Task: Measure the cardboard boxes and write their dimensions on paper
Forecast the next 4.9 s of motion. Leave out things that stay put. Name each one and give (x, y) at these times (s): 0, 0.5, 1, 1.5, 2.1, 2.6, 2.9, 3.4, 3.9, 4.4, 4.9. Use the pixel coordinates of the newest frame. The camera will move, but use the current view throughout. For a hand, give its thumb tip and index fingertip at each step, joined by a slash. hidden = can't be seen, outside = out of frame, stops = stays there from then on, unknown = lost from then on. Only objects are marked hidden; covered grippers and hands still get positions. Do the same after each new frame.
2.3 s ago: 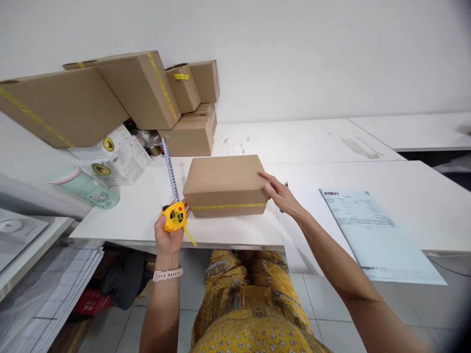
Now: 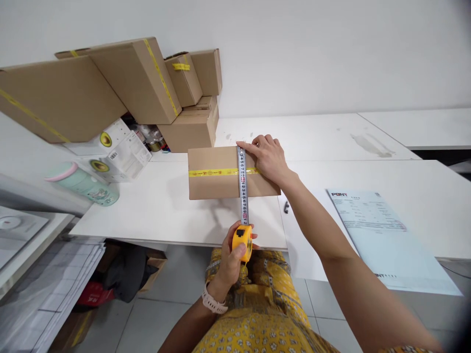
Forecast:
cardboard box with yellow tape: (233, 173) (233, 174) (223, 181) (224, 176) stops
yellow tape measure: (242, 242) (236, 248) (234, 266) (245, 276) (214, 192) (209, 174) (205, 174) stops
black and clear pen: (287, 205) (287, 205) (287, 205) (287, 205) (287, 205) (303, 185) (339, 160) (320, 165) (312, 166) (307, 167) (307, 168)
left hand: (244, 243)/(243, 224) (238, 253)/(236, 227) (239, 280)/(239, 240) (252, 294)/(249, 243) (230, 204)/(222, 168) (233, 186)/(233, 165) (287, 222)/(294, 213) (287, 218)/(286, 202) stops
right hand: (251, 153)/(237, 143) (248, 153)/(240, 138) (249, 191)/(243, 181) (316, 206)/(314, 197) (305, 190)/(297, 188) (299, 186)/(293, 188) (295, 177)/(295, 180) (285, 183)/(290, 188) (285, 186)/(289, 191) stops

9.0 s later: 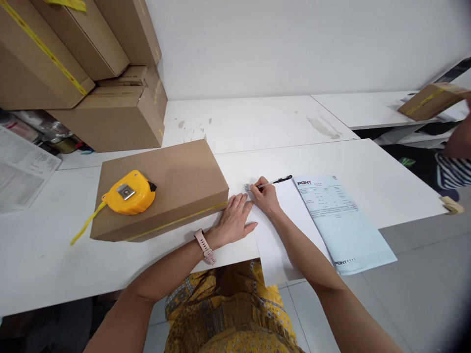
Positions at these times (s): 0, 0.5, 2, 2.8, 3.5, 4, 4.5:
yellow tape measure: (130, 193) (130, 193) (130, 193) (138, 199) (59, 195) (63, 203) (94, 202)
black and clear pen: (272, 182) (271, 182) (253, 196) (252, 213) stops
right hand: (251, 186)/(257, 191) (252, 187)/(257, 190) (263, 186)/(251, 180) (235, 183)/(226, 182) (219, 144)/(230, 160) (201, 159)/(211, 170) (226, 169)/(229, 167)

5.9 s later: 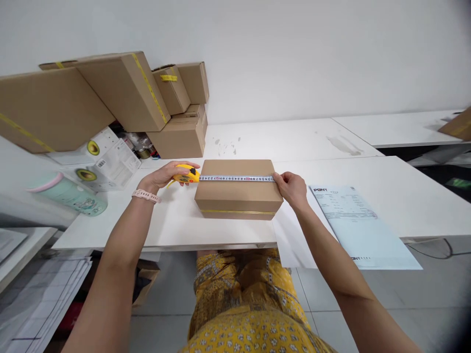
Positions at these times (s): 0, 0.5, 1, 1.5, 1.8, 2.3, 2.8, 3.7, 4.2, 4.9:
yellow tape measure: (187, 175) (240, 256) (244, 240) (237, 244) (181, 233) (179, 208) (232, 260) (242, 273) (249, 274) (248, 274)
left hand: (193, 172)/(200, 169) (243, 243)/(246, 232) (243, 223)/(253, 227) (234, 230)/(242, 226) (181, 228)/(182, 215) (176, 205)/(184, 194) (239, 264)/(242, 236) (248, 274)/(250, 254) (259, 279)/(256, 256) (256, 284)/(253, 253)
right hand: (274, 172)/(279, 184) (252, 149)/(255, 157) (237, 159)/(244, 162) (249, 144)/(248, 148) (295, 166)/(283, 163) (276, 170)/(276, 167) (275, 164)/(267, 158) (262, 165)/(247, 155) (262, 164)/(248, 156) (260, 164)/(250, 151)

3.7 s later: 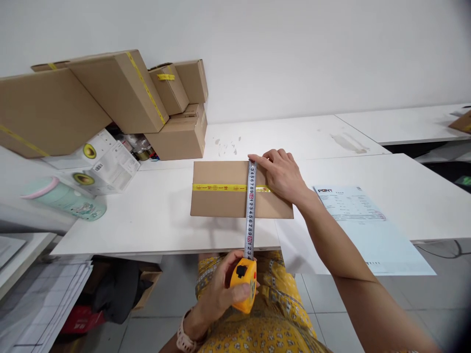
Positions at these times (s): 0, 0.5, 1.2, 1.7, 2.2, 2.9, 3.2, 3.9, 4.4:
cardboard box with yellow tape: (241, 189) (241, 190) (241, 189) (220, 194) (214, 185) stops
yellow tape measure: (244, 283) (252, 284) (250, 285) (228, 261) (248, 286) (219, 186) (213, 178) (207, 173) (207, 173)
black and clear pen: hidden hidden hidden (279, 196) (279, 196) (279, 196) (283, 193) (298, 184) (294, 175)
left hand: (250, 288)/(252, 263) (263, 292)/(258, 265) (260, 298)/(255, 262) (239, 270)/(230, 240) (256, 305)/(256, 260) (230, 193)/(224, 167) (225, 181)/(221, 170) (283, 224)/(277, 204) (280, 219)/(277, 203)
right hand: (264, 167)/(248, 156) (264, 166)/(248, 158) (262, 167)/(251, 152) (243, 212)/(239, 200) (322, 200)/(304, 209) (275, 188)/(281, 189) (279, 190)/(273, 186) (276, 179)/(274, 185) (274, 184)/(277, 188)

